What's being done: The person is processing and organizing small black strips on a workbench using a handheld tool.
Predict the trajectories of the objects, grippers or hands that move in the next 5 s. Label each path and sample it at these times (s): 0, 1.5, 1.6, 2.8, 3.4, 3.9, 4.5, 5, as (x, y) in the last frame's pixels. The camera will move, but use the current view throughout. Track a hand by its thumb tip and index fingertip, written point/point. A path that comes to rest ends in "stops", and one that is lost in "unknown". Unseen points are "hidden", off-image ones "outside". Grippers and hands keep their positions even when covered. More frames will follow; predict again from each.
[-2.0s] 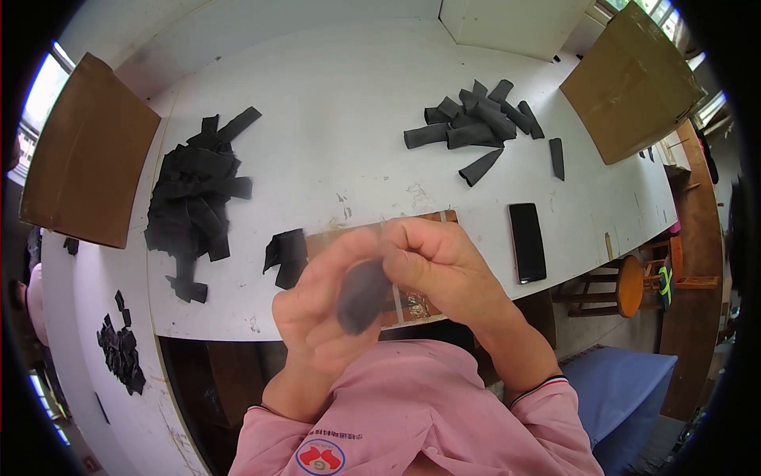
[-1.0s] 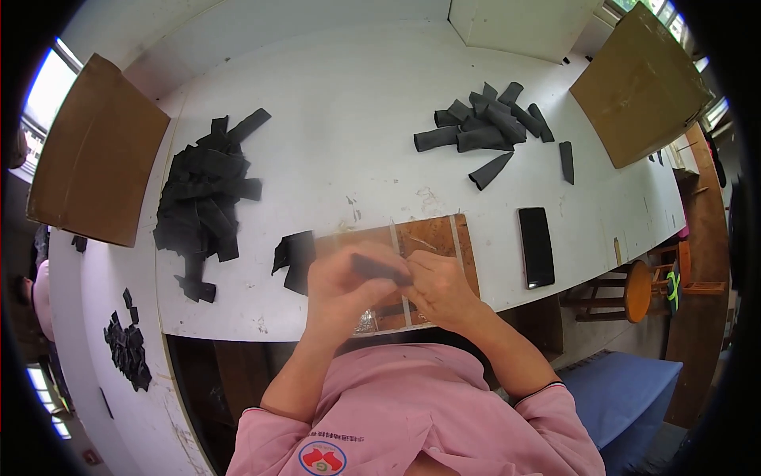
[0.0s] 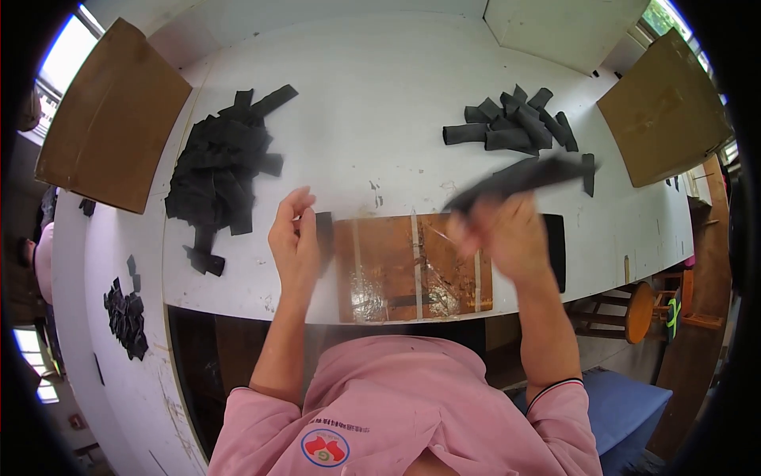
black fabric sleeve: (517, 181) (528, 85) stops
black fabric sleeve: (322, 228) (408, 319) (409, 320) (394, 292) (418, 291) (437, 307) (415, 307) (397, 240)
left hand: (311, 210)/(309, 194) (397, 295)/(401, 286) (397, 297)/(400, 288) (389, 298)/(390, 296) (422, 294)/(423, 276) (436, 304)/(442, 276) (402, 306)/(404, 288) (380, 223)/(394, 207)
right hand: (455, 207)/(450, 229) (417, 319)/(420, 313) (417, 318)/(420, 312) (420, 292)/(426, 275) (443, 284)/(445, 276) (458, 282)/(454, 283) (434, 280)/(443, 282) (421, 225)/(418, 245)

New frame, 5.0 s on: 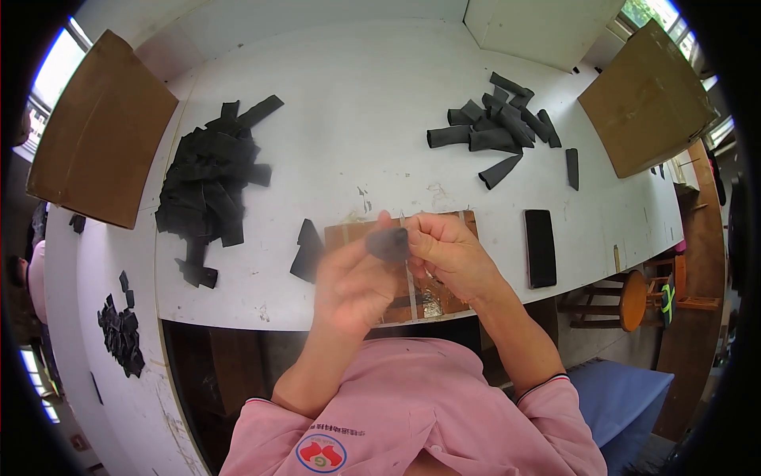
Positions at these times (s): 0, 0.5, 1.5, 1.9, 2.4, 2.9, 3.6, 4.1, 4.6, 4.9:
black fabric sleeve: (388, 245) (416, 290) (416, 271) (399, 273) (373, 275) (523, 95) (508, 98) stops
black fabric sleeve: (308, 251) (308, 251) (308, 251) (308, 251) (308, 251) (311, 247) (334, 246) (401, 298) stops
left hand: (370, 229)/(383, 213) (392, 276)/(401, 252) (437, 281)/(434, 264) (388, 263)/(394, 255) (349, 259)/(360, 255) (299, 238)/(294, 230) (306, 252)/(301, 254) (355, 303)/(351, 301) (394, 310)/(388, 311) (393, 313)/(390, 309)
right hand: (410, 229)/(408, 249) (409, 251)/(414, 268) (407, 281)/(416, 272) (407, 275)/(414, 267) (398, 285)/(418, 278) (481, 173)/(457, 190) (390, 322)/(385, 325) (392, 305)/(402, 299) (417, 300)/(416, 290) (414, 297)/(414, 288)

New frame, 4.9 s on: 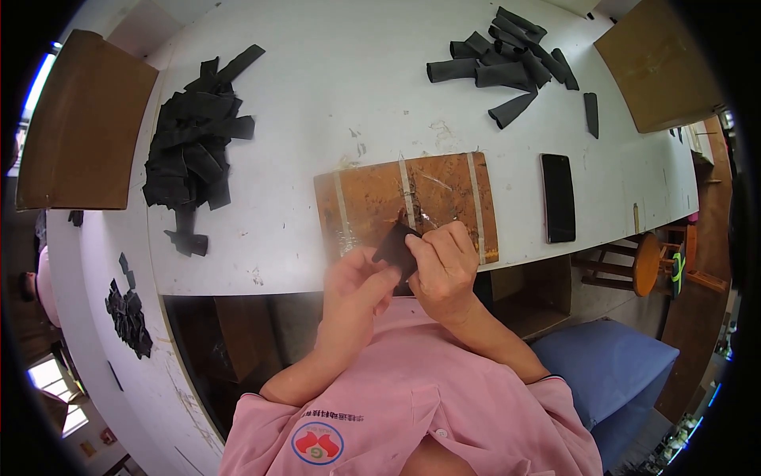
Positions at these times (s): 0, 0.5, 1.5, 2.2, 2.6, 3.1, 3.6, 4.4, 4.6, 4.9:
black fabric sleeve: (398, 250) (390, 244) (373, 217) (374, 232) (358, 283) (343, 187) (346, 199) (416, 217) (362, 210) (410, 230)
left hand: (392, 271)/(388, 265) (377, 261)/(377, 257) (352, 242)/(347, 221) (370, 251)/(363, 244) (353, 254)/(361, 220) (318, 171)/(346, 143) (317, 202)/(338, 189) (404, 228)/(402, 202) (354, 221)/(353, 219) (430, 245)/(429, 227)
right hand: (417, 250)/(416, 240) (399, 280)/(408, 246) (378, 250)/(382, 263) (390, 260)/(400, 257) (370, 268)/(377, 274) (386, 170)/(398, 184) (373, 194)/(379, 214) (407, 213)/(420, 203) (392, 236)/(419, 222) (402, 236)/(411, 223)

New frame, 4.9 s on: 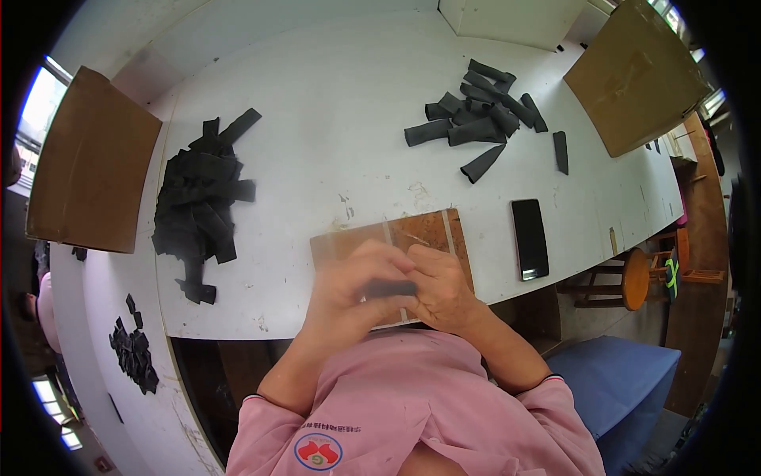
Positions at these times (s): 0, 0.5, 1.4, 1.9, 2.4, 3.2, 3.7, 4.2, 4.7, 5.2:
black fabric sleeve: (389, 288) (385, 291) (426, 249) (539, 154) stops
black fabric sleeve: (197, 292) (197, 292) (197, 292) (201, 298) (388, 298) (423, 293) (423, 288) (419, 292) (397, 287) (376, 300)
left hand: (405, 299)/(403, 286) (354, 276)/(357, 263) (343, 264)/(346, 261) (218, 291)/(211, 294) (356, 333)/(352, 318) (378, 317)/(378, 315) (388, 317)/(384, 309) (386, 307)/(386, 306) (388, 303)/(383, 299) (366, 293)/(361, 287)
right hand: (386, 290)/(392, 280) (391, 288)/(394, 280) (396, 285)/(405, 279) (435, 254)/(427, 268) (379, 301)/(375, 288) (395, 309)/(399, 278) (398, 300)/(401, 282) (398, 306)/(399, 294) (413, 307)/(421, 299) (394, 284)/(392, 279)

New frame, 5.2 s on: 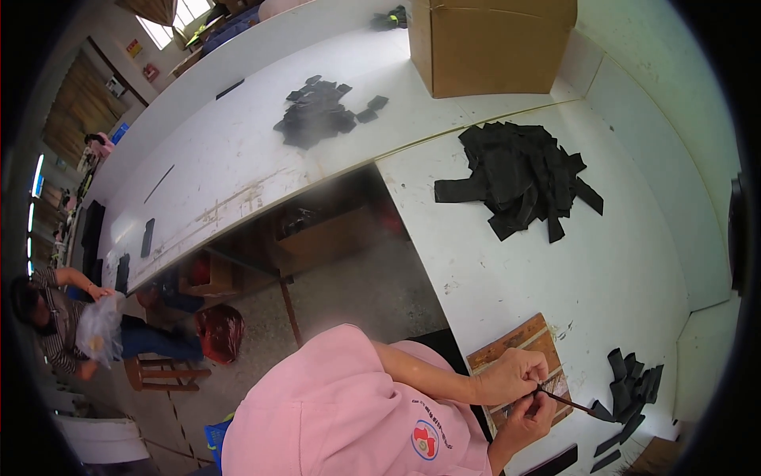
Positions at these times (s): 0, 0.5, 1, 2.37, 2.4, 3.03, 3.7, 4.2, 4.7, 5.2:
black fabric sleeve: (536, 397) (517, 395) (483, 401) (435, 470) (435, 471) (433, 470) (482, 452) (597, 420) (583, 425) (588, 410)
left hand: (533, 385)/(539, 380) (531, 386)/(533, 376) (501, 385)/(513, 374) (461, 455)/(484, 452) (460, 455)/(483, 452) (468, 447)/(481, 448) (487, 422)/(497, 418) (583, 369)/(587, 367) (562, 390)/(567, 385) (557, 374)/(567, 369)
right hand: (534, 398)/(538, 395) (537, 396)/(534, 377) (529, 382)/(516, 370) (497, 408)/(491, 394) (496, 408)/(489, 394) (504, 417)/(498, 400) (487, 428)/(481, 430) (594, 385)/(577, 389) (572, 386)/(557, 386) (572, 379)/(556, 382)

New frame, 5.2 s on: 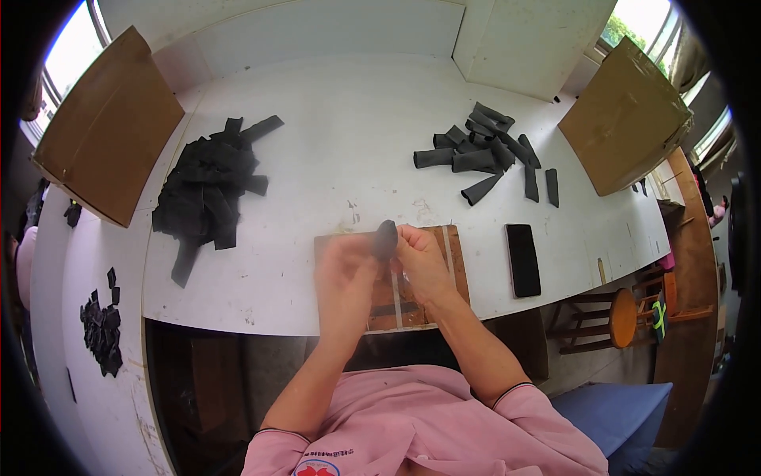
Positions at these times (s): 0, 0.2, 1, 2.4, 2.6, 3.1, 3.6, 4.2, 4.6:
black fabric sleeve: (384, 242) (389, 245) (380, 238) (371, 249) (377, 248) (494, 99) hidden hidden hidden
bunch of flat black fabric strips: hidden hidden hidden hidden hidden (216, 205) (212, 212) (238, 217) (289, 233)
left hand: (362, 252)/(362, 238) (373, 247)/(375, 231) (398, 244)/(400, 237) (338, 230)/(355, 225) (358, 230)/(367, 218) (279, 249)/(275, 244) (224, 207)/(206, 190) (251, 203)/(249, 200) (318, 231)/(314, 226)
right hand: (388, 231)/(384, 250) (396, 234)/(391, 249) (383, 264)/(387, 254) (382, 270)/(394, 268) (382, 273)/(399, 272) (480, 142)/(462, 158) (423, 240)/(427, 236) (431, 231)/(440, 229) (425, 229)/(435, 223)

